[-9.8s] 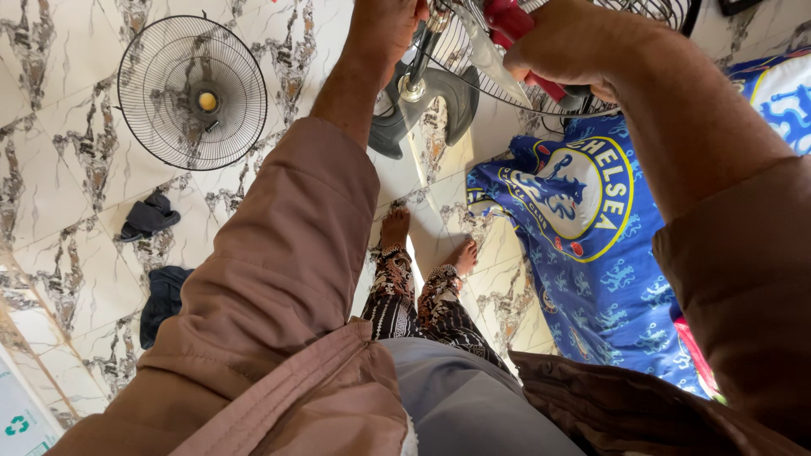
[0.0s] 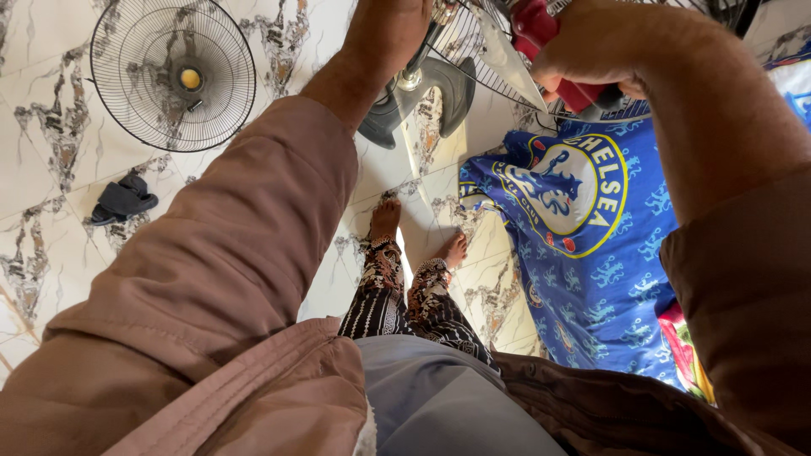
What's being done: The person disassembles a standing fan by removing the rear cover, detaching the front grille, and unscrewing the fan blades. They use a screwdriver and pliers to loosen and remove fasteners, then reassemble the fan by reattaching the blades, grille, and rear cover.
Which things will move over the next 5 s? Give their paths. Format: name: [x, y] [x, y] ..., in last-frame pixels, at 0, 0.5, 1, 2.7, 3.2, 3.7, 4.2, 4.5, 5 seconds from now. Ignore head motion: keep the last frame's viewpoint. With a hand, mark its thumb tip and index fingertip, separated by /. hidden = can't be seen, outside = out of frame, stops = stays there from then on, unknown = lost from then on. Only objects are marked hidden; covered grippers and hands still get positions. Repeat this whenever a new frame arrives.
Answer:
red-handled pliers: [542, 38] [540, 31] [530, 49] [518, 37] [520, 148] [401, 153] [416, 132] [429, 140] [440, 147]
grey three-blade fan propeller: hidden hidden hidden hidden hidden [441, 44] [432, 3] [438, 20] [437, 38]
right hand: [544, 89]/[549, 72] [550, 91]/[551, 53] [550, 105]/[533, 67] [533, 82]/[552, 26] [500, 198]/[510, 148] [434, 132]/[445, 126] [459, 47]/[457, 57] [449, 55]/[454, 71] [454, 67]/[463, 63]

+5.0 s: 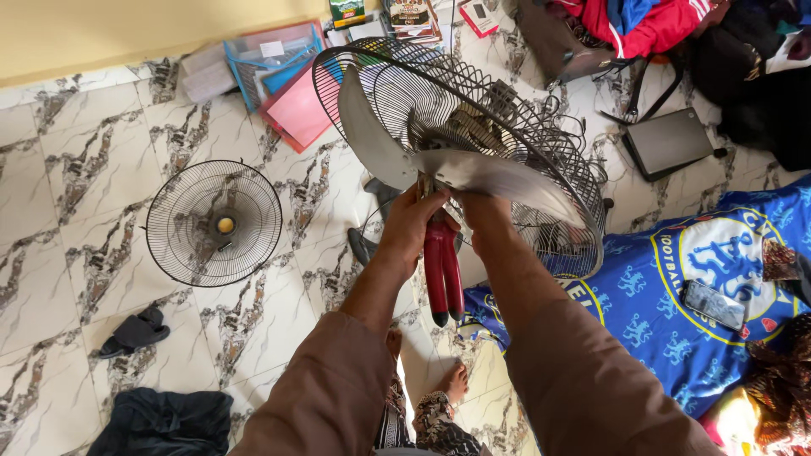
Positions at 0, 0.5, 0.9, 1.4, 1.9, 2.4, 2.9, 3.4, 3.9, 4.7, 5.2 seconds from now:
red-handled pliers: [440, 251] [441, 255] [441, 255] [441, 254] [440, 259] [442, 259] [444, 275] [445, 266] [466, 268] [494, 324] [586, 416]
small thin screwdriver: hidden hidden hidden hidden hidden hidden hidden hidden hidden [476, 250] [570, 320]
grey three-blade fan propeller: [441, 171] [438, 177] [441, 178] [441, 174] [440, 175] [446, 171] [469, 161] stops
left hand: [442, 192]/[447, 193] [443, 193]/[449, 196] [447, 196]/[451, 200] [447, 191]/[452, 197] [449, 193]/[447, 177] [458, 200]/[446, 169] [477, 228]/[468, 195] [455, 195]/[460, 202] [472, 208]/[471, 223] [502, 236]/[501, 255] [584, 336]/[581, 338]
right hand: [452, 189]/[459, 185] [455, 193]/[460, 185] [458, 196]/[467, 185] [459, 190]/[464, 182] [465, 207]/[466, 197] [485, 209]/[495, 173] [493, 221]/[521, 177] [470, 233]/[474, 217] [437, 298]/[474, 235] [494, 352]/[497, 301] [568, 411]/[571, 390]

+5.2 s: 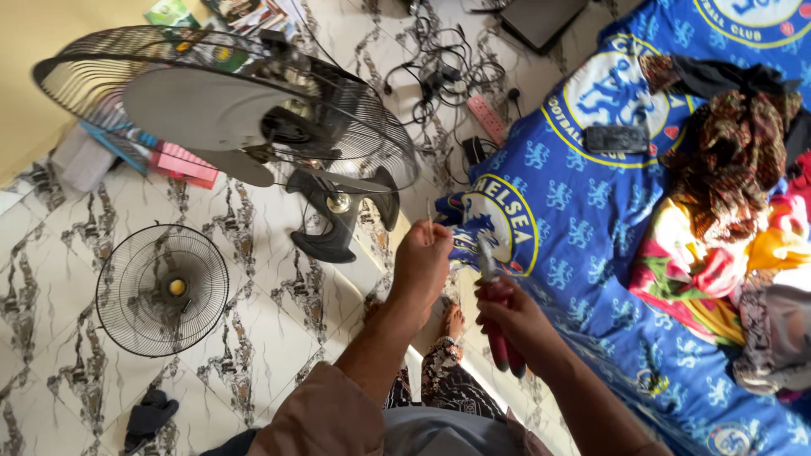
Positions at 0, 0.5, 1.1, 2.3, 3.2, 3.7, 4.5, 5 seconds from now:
red-handled pliers: [497, 301] [473, 278] [303, 398] outside outside outside outside outside
small thin screwdriver: [431, 232] [434, 240] outside outside outside outside outside [32, 427]
left hand: [447, 238]/[448, 242] [459, 242]/[453, 239] [181, 448]/[212, 449] outside outside outside outside [8, 446]/[13, 420]
right hand: [479, 306]/[479, 288] [479, 307]/[477, 270] [268, 426]/[245, 414] outside outside outside outside [85, 439]/[89, 419]

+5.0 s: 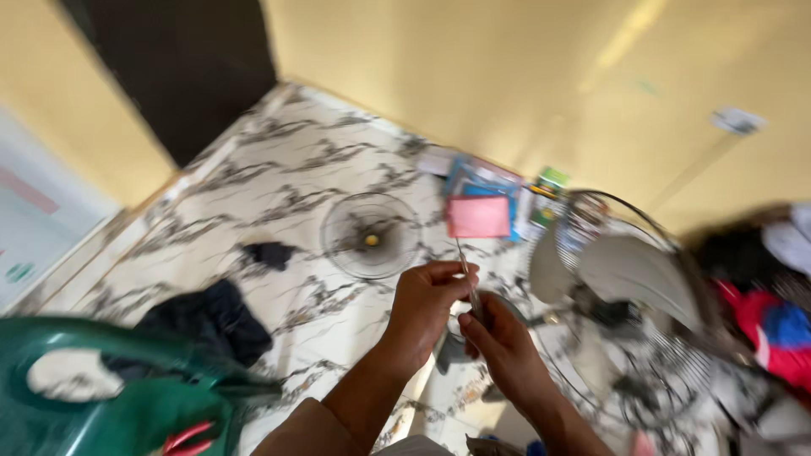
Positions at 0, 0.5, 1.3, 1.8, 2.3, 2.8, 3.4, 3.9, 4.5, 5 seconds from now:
small thin screwdriver: [470, 284] outside [523, 424] [484, 408] [461, 393] [436, 411] hidden hidden outside outside
left hand: [472, 281]/[476, 272] [675, 418]/[664, 411] [556, 378]/[556, 385] [478, 384]/[477, 386] [437, 398]/[437, 398] [430, 404]/[431, 404] [443, 394]/[446, 396] [506, 349]/[515, 356] [645, 450]/[645, 445] outside
right hand: [464, 319]/[461, 309] outside [567, 454]/[562, 451] [475, 408]/[471, 404] [453, 397]/[457, 403] [439, 415]/[445, 415] [438, 441]/[437, 442] [471, 421]/[469, 420] outside/[648, 451] outside

